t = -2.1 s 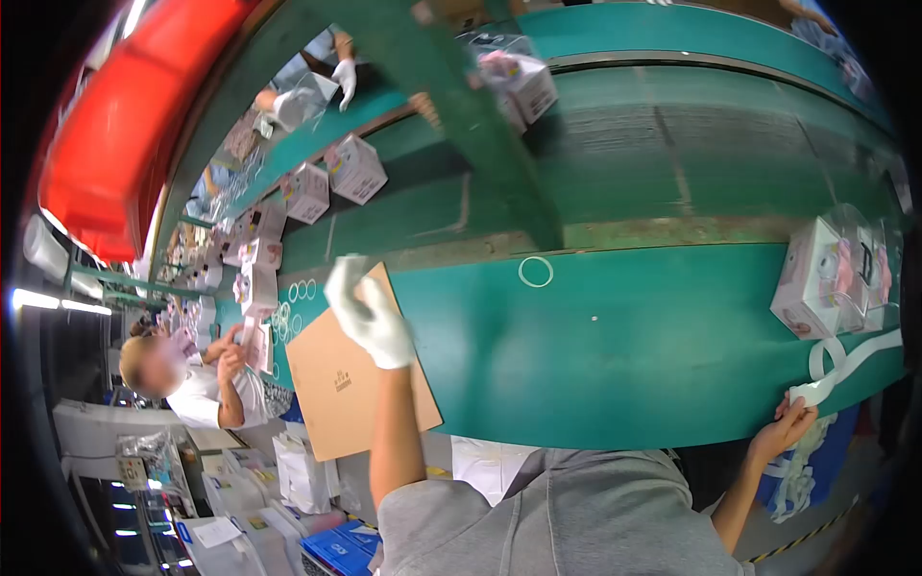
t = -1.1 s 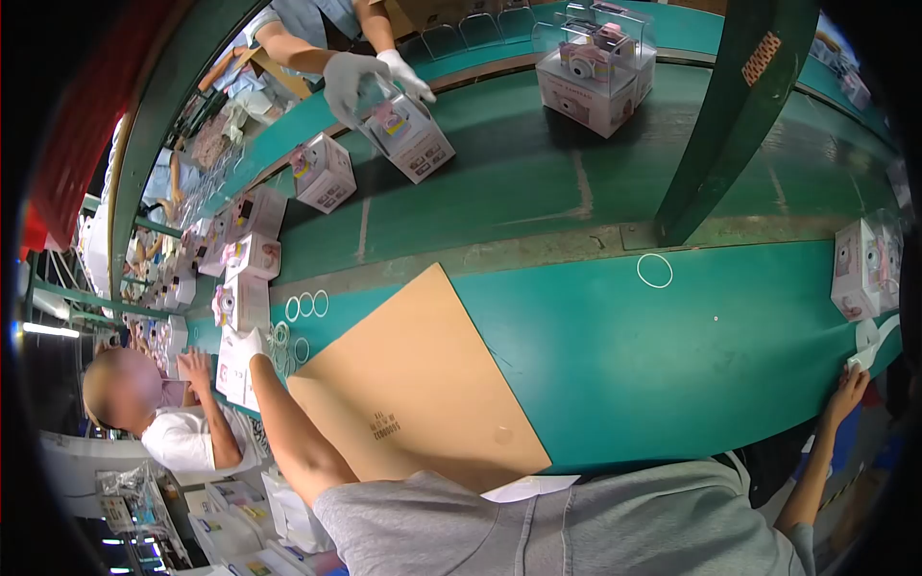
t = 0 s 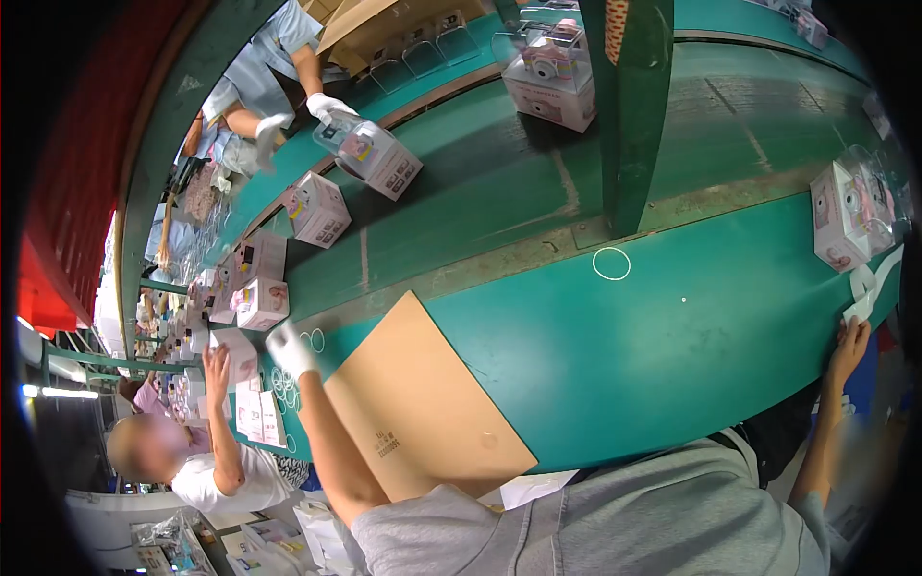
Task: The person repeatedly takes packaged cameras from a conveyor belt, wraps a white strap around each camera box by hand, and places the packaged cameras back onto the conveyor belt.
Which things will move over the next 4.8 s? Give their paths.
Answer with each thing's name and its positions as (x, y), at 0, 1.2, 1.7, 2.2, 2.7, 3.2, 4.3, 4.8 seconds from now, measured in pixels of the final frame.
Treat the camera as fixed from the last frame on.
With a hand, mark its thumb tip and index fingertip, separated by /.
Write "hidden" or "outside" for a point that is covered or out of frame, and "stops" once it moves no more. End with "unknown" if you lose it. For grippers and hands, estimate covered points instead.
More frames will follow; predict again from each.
long white backing strip: (866, 292) (865, 308) (860, 311) (860, 313) (890, 279) (888, 294) (850, 303) (840, 314)
pink camera box with clear lid: (549, 79) (580, 63) (554, 70) (584, 73) (838, 309) (834, 386) (835, 402) (834, 405)
left hand: (286, 324)/(288, 329) (672, 97)/(612, 91) (612, 67)/(557, 86) (630, 64)/(613, 61) (854, 298)/(848, 214) (846, 341)/(857, 303) (833, 373)/(845, 345) (822, 392)/(839, 359)
right hand: (856, 321)/(851, 319) (850, 334)/(848, 331) (844, 342)/(841, 338) (843, 341)/(842, 335) (882, 302)/(873, 269) (884, 320)/(885, 310) (851, 369)/(858, 374) (838, 391)/(847, 393)

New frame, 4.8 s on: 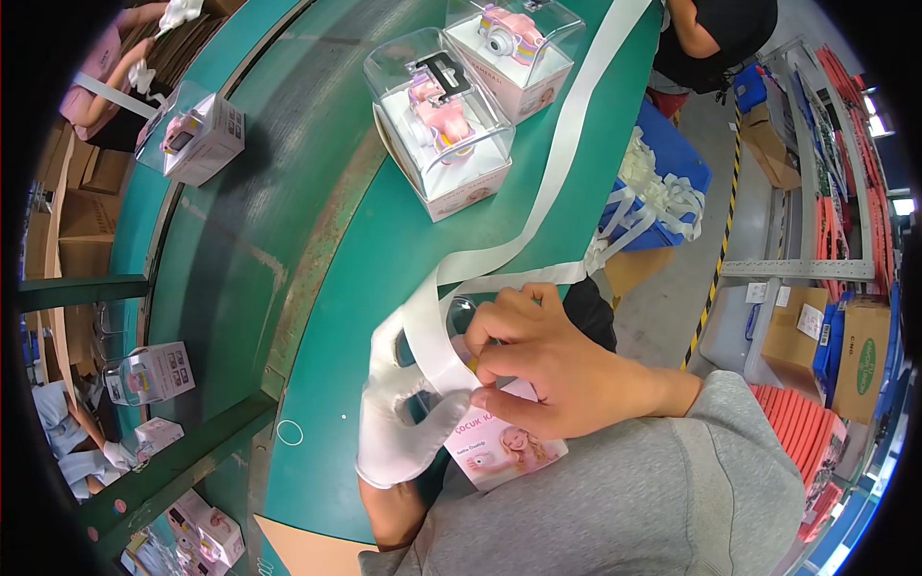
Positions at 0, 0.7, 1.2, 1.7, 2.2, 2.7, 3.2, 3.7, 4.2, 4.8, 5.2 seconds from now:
long white backing strip: (426, 320) (473, 316) (475, 324) (441, 341) (479, 380) (550, 182) (634, 84) (640, 141) (644, 156) (434, 390) (469, 450)
pink camera box with clear lid: (439, 125) (439, 125) (439, 125) (439, 125) (439, 125) (417, 155) (548, 36) stops
pink camera box with clear lid: (493, 408) (467, 420) (449, 434) (363, 388) (396, 425) (373, 262) (489, 106) stops
pink camera box with clear lid: (193, 134) (193, 134) (193, 134) (193, 134) (193, 134) (193, 134) (193, 134) (198, 112) (208, 134) (458, 516) (487, 545)
left hand: (474, 396)/(468, 355) (465, 420)/(420, 358) (424, 445)/(376, 377) (395, 429)/(298, 402) (444, 439)/(397, 414) (437, 330)/(418, 307) (404, 158)/(337, 117) (200, 147)/(188, 139) (193, 197)/(188, 191) (420, 494)/(395, 470) (475, 495)/(465, 483)
right hand: (487, 392)/(499, 390) (480, 381)/(488, 377) (487, 387)/(467, 365) (440, 392)/(411, 363) (482, 423)/(461, 398) (542, 198)/(532, 159) (639, 93)/(630, 75) (646, 163)/(642, 141) (657, 194)/(657, 169) (437, 432)/(399, 401) (493, 497)/(478, 485)

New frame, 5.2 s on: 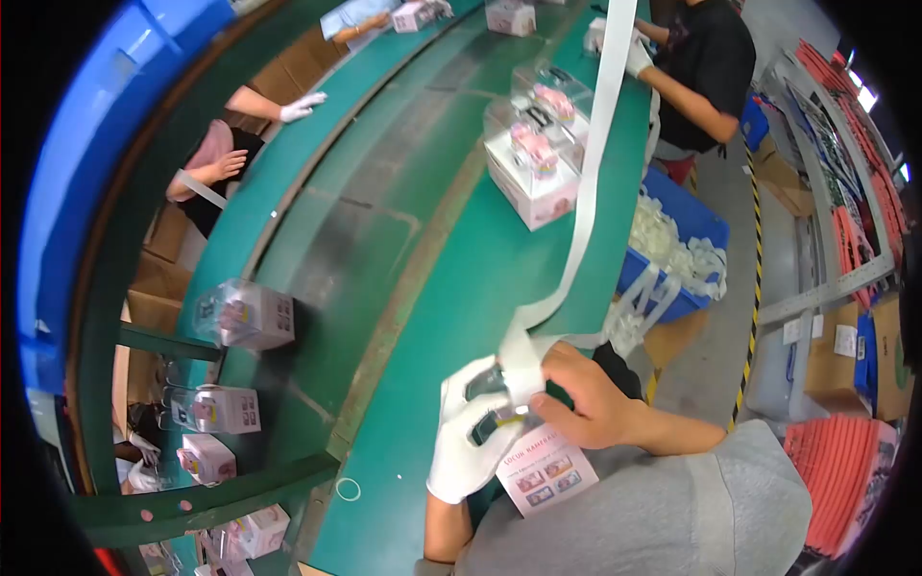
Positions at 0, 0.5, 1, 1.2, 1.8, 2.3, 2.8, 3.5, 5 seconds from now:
long white backing strip: (519, 348) (495, 386) (485, 420) (483, 427) (477, 457) (467, 470) (457, 492) (454, 514) (494, 508)
pink camera box with clear lid: (533, 446) (531, 469) (522, 490) (521, 496) (522, 516) (516, 527) (504, 542) (490, 558) (485, 574)
left hand: (523, 419)/(515, 399) (510, 437)/(501, 439) (506, 464)/(489, 463) (506, 472)/(491, 466) (511, 498)/(504, 475) (504, 505)/(490, 479) (495, 523)/(476, 490) (486, 547)/(479, 532) (467, 554)/(435, 519)
right hand: (537, 395)/(526, 382) (522, 438)/(526, 431) (517, 467)/(527, 464) (515, 477)/(524, 474) (505, 497)/(512, 494) (497, 504)/(502, 499) (488, 522)/(495, 518) (486, 548)/(493, 547) (501, 539)/(500, 534)

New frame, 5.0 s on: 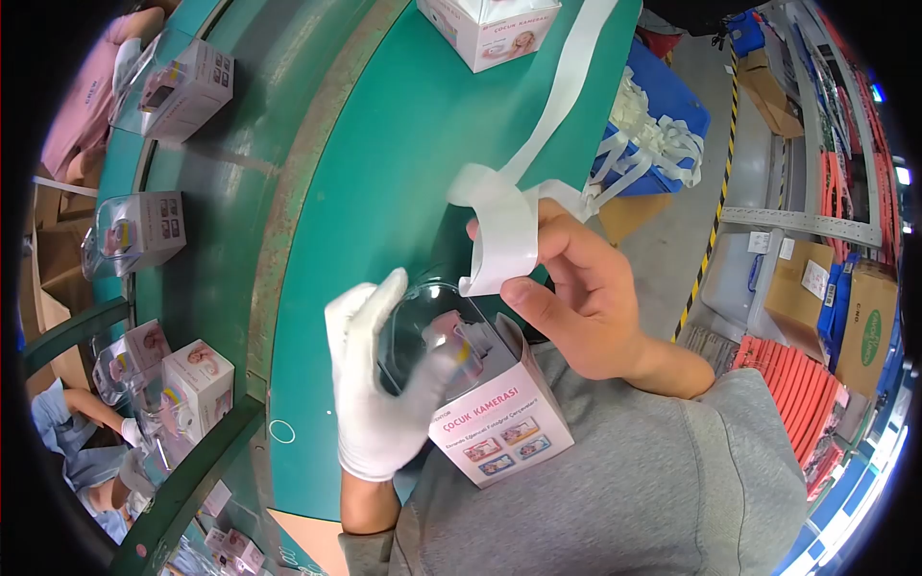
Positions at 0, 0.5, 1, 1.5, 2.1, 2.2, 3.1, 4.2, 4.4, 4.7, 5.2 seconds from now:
long white backing strip: (501, 223) (514, 274) (545, 249) (610, 119) (602, 121) (607, 123) (492, 339) (428, 491) (428, 504) (431, 516) (437, 527)
pink camera box with clear lid: (478, 386) (455, 395) (399, 313) (415, 98) (424, 95) stops
pink camera box with clear lid: (179, 89) (179, 89) (179, 89) (179, 89) (175, 65) (179, 67) (450, 455) (484, 547) (479, 554) (479, 559) (480, 569)
left hand: (444, 356)/(394, 278) (459, 425)/(388, 356) (473, 380)/(362, 360) (474, 192)/(366, 126) (196, 102)/(174, 83) (194, 96)/(183, 79) (423, 486)/(407, 475) (468, 516)/(452, 516) (464, 524)/(450, 524) (461, 532)/(454, 524) (467, 544)/(456, 542)
right hand: (510, 297)/(514, 273) (522, 336)/(508, 314) (534, 316)/(495, 296) (611, 168)/(603, 145) (591, 166)/(588, 150) (595, 170)/(592, 153) (514, 397)/(480, 361) (474, 528)/(483, 529) (475, 538)/(486, 540) (475, 545)/(486, 548) (480, 553)/(490, 557)

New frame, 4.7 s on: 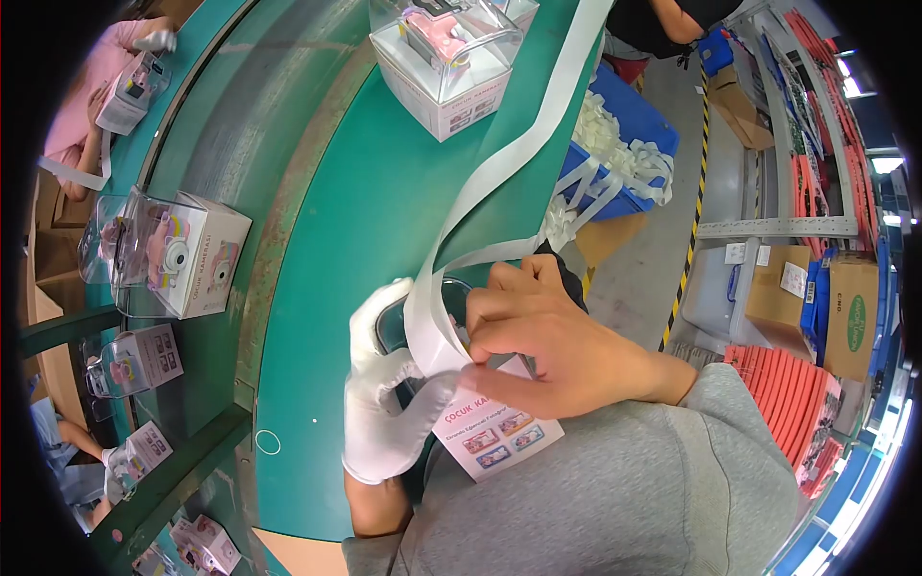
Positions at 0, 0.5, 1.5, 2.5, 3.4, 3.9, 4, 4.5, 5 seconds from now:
long white backing strip: (429, 320) (434, 346) (503, 288) (580, 199) (491, 449) (465, 472) (458, 469) (434, 451) (418, 517)
pink camera box with clear lid: (483, 405) (483, 428) (481, 427) (382, 231) stops
pink camera box with clear lid: (186, 256) (186, 256) (186, 256) (199, 204) (478, 478) (505, 531) (492, 524) (472, 537) (486, 542)
left hand: (458, 381)/(452, 347) (465, 405)/(454, 380) (414, 384)/(385, 342) (198, 259)/(141, 271) (389, 485)/(379, 408) (449, 534)/(395, 459) (427, 545)/(381, 458) (414, 571)/(389, 488) (466, 528)/(446, 520)
right hand: (478, 377)/(492, 373) (483, 402)/(496, 400) (530, 346)/(514, 334) (588, 236)/(565, 213) (542, 478)/(484, 455) (495, 494)/(475, 485) (489, 491)/(469, 482) (456, 476)/(430, 467) (466, 541)/(463, 544)

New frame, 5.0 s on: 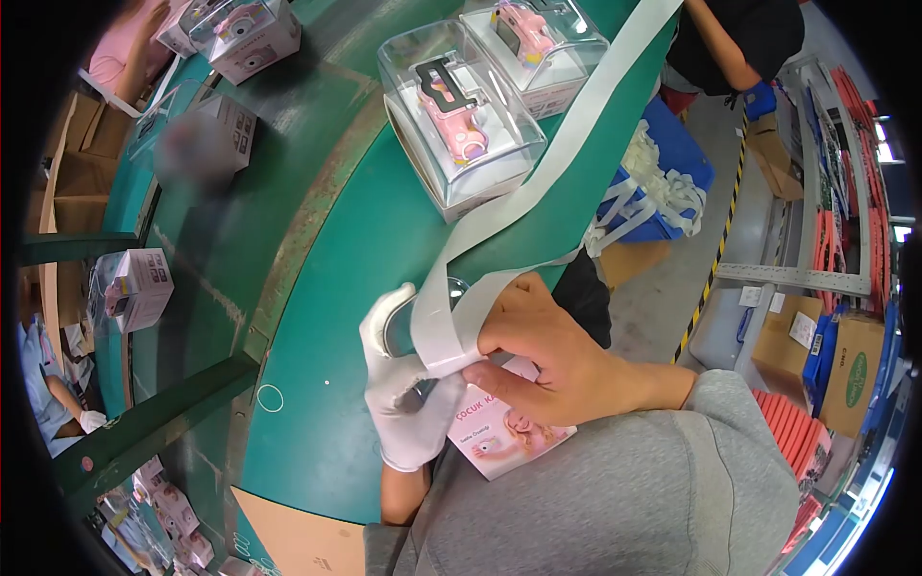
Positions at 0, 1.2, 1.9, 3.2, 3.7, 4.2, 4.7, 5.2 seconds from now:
long white backing strip: (438, 320) (424, 355) (531, 292) (659, 170) (686, 49) (701, 90) (666, 103) (671, 186)
pink camera box with clear lid: (460, 120) (460, 120) (460, 120) (460, 120) (603, 17) stops
pink camera box with clear lid: (493, 399) (478, 428) (483, 429) (391, 276) (546, 39) (553, 35) stops
pink camera box with clear lid: (206, 141) (206, 141) (206, 141) (206, 141) (206, 141) (206, 141) (285, 24) (403, 265)
left hand: (476, 374)/(459, 354) (466, 417)/(443, 387) (475, 424)/(418, 359) (457, 336)/(415, 290) (584, 100)/(508, 27) (324, 55)/(242, 82) (286, 48)/(259, 64) (336, 300)/(314, 319)
right hand: (477, 372)/(477, 363) (475, 411)/(483, 407) (500, 375)/(511, 368) (656, 214)/(646, 180) (666, 47)/(654, 38) (700, 106)/(691, 90) (663, 119)/(652, 107) (663, 217)/(643, 185)

